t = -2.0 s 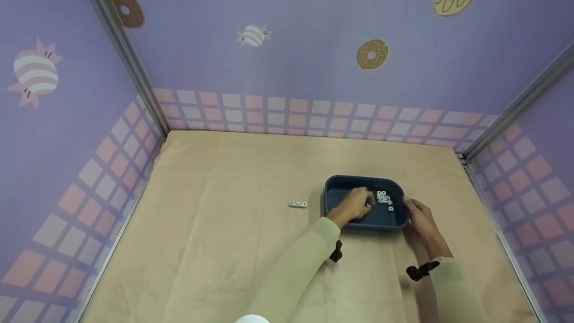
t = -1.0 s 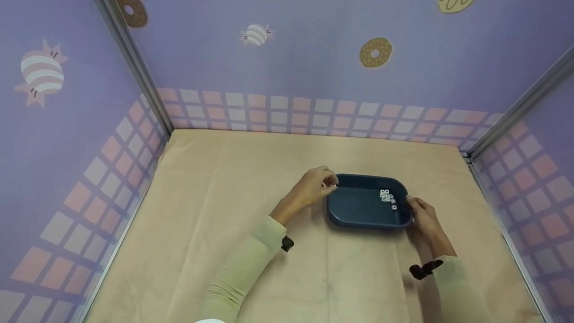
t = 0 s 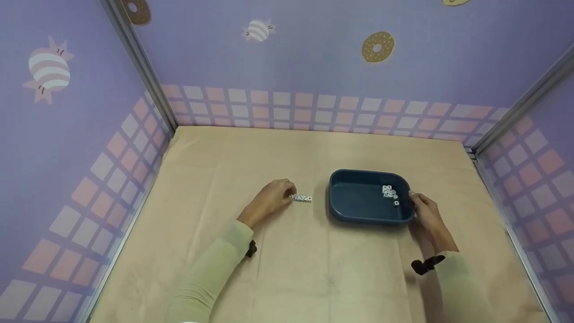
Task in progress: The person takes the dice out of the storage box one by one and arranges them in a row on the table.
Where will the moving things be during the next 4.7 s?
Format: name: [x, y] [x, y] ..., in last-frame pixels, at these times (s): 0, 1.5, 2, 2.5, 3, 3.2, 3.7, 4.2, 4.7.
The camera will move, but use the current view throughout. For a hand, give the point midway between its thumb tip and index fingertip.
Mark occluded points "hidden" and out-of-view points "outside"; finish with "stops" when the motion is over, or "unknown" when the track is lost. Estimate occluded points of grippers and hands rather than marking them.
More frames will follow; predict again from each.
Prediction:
left hand: [291, 193] [321, 178] [364, 178] [380, 187] [385, 192] [386, 195] [386, 195] [383, 198] [382, 200]

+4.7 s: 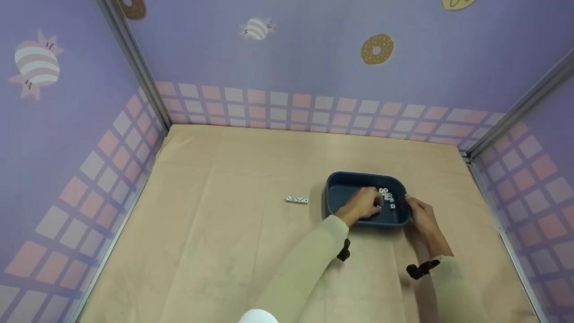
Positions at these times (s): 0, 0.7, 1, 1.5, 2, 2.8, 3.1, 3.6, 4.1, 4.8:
small white die: [378, 206] [370, 187] [340, 180] [294, 186] [284, 198] stops
left hand: [379, 203] [370, 184] [340, 178] [294, 183] [283, 195] [287, 197] [287, 197] [300, 191] [344, 180] [384, 188]

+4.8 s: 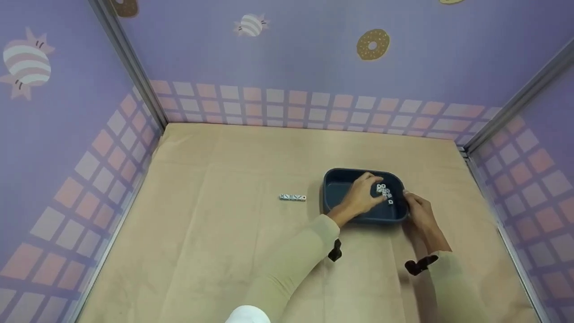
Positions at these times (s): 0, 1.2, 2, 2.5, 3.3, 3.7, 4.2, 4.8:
small white die: [390, 202] [390, 202] [388, 207] [388, 202] [342, 193] [301, 187] [279, 192] [278, 196]
left hand: [381, 184] [391, 198] [387, 204] [388, 200] [340, 190] [300, 184] [278, 188] [279, 193]

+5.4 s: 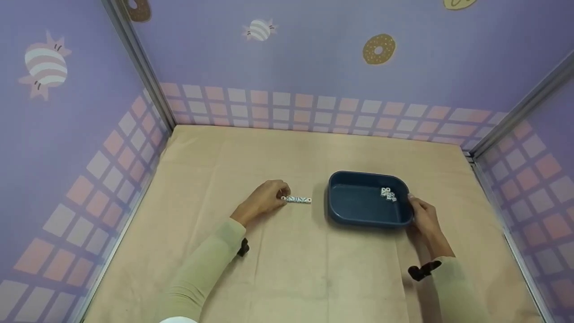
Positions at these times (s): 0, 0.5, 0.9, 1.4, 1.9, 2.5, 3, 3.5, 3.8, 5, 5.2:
small white die: hidden hidden hidden hidden hidden hidden hidden [385, 207] [390, 198] [328, 182] [306, 185]
left hand: [285, 196] [312, 190] [349, 183] [374, 186] [386, 192] [390, 197] [389, 197] [384, 203] [389, 195] [328, 178] [306, 182]

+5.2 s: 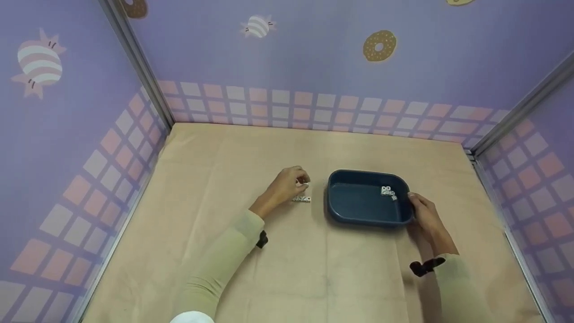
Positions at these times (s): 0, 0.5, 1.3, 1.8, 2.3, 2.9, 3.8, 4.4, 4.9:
small white die: [306, 184] [278, 190] [278, 197] stops
left hand: [306, 180] [278, 187] [279, 195] [282, 193] [317, 184] [364, 183] [383, 190] [384, 193] [378, 198]

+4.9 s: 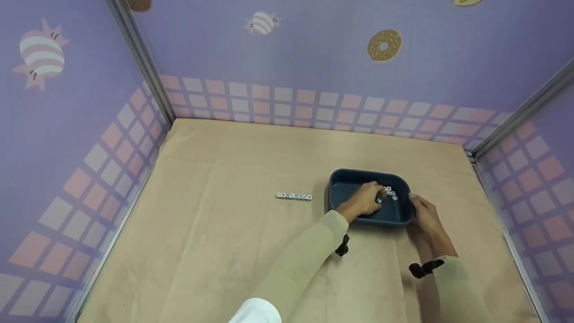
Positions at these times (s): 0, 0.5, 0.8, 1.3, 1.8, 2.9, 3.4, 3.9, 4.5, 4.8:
small white die: [378, 200] [382, 197] [378, 189] [335, 187] [293, 186] [275, 194] stops
left hand: [379, 198] [383, 195] [377, 187] [333, 184] [291, 182] [275, 192] [276, 193] [294, 183] [356, 177] [375, 181]

